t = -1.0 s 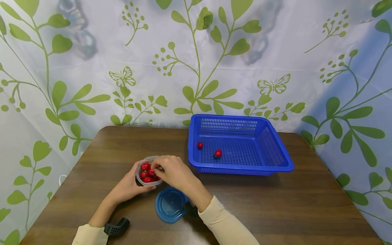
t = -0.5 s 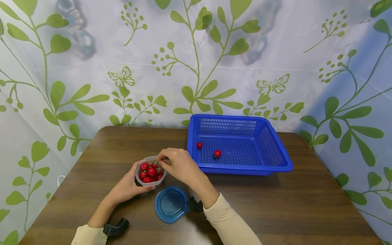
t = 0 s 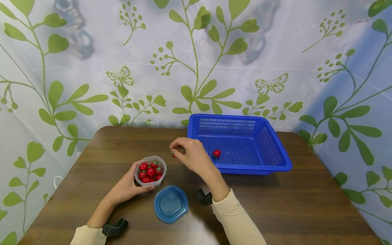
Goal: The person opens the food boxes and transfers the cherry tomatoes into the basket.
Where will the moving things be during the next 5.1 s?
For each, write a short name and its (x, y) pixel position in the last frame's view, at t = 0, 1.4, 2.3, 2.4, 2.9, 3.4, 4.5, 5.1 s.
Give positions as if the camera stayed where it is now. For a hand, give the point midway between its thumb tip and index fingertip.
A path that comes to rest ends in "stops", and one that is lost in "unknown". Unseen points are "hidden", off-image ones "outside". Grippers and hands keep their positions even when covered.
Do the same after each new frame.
small red cherry tomato: (173, 152) (225, 138) (226, 159) stops
right hand: (173, 151) (228, 132) (236, 133) (236, 133) (224, 134) (208, 137) (170, 157) (154, 171)

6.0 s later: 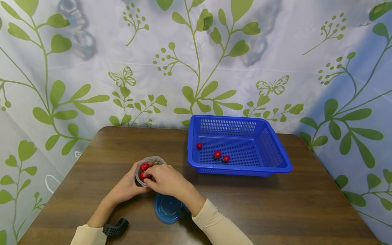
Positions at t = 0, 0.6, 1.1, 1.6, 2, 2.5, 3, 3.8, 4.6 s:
oval red cherry tomato: (145, 179) (144, 178) (146, 173) (163, 155) (180, 144) (202, 134) (222, 130) (236, 134) (235, 152)
right hand: (146, 180) (145, 180) (147, 174) (164, 156) (182, 145) (204, 135) (226, 131) (240, 135) (233, 132)

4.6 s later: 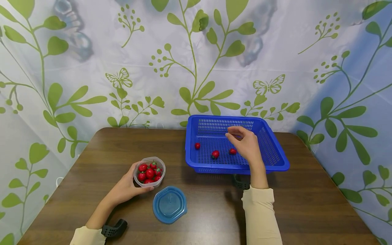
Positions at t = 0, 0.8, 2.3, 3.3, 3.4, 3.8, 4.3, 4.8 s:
right hand: (230, 132) (202, 135) (150, 165) (142, 172) (142, 173) (141, 174) stops

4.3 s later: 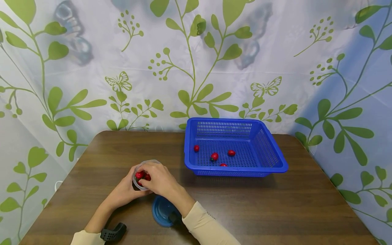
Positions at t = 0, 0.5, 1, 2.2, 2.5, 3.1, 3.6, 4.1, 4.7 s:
red cherry tomato with green stem: (139, 175) (139, 176) (141, 173) (164, 152) (172, 148) (193, 139) (213, 132) (224, 136) (225, 156)
right hand: (140, 177) (139, 178) (141, 174) (165, 154) (173, 150) (195, 140) (216, 134) (227, 137) (228, 137)

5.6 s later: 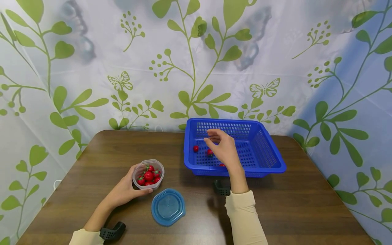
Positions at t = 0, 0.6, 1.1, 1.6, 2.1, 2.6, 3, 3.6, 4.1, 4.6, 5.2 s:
round red cherry tomato with green stem: (149, 176) (149, 176) (149, 176) (149, 176) (149, 176) (147, 174) (147, 174) (147, 174) (147, 175) (147, 173) (150, 167)
right hand: (208, 136) (194, 141) (177, 148) (162, 158) (151, 170) (148, 174) (147, 175) (147, 175) (147, 175) (147, 174) (150, 168)

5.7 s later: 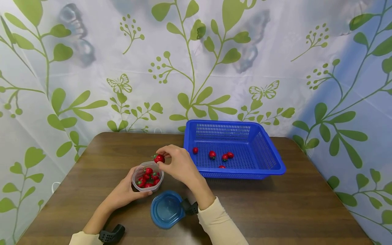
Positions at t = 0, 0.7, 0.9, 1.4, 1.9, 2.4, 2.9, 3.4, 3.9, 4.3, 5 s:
round red cherry tomato with green stem: (159, 159) (185, 144) (191, 142) (207, 138) (221, 138) (229, 139) (220, 158) stops
right hand: (159, 160) (187, 145) (193, 143) (210, 138) (224, 137) (232, 138) (232, 139) (224, 138) (210, 139) (195, 142) (168, 156)

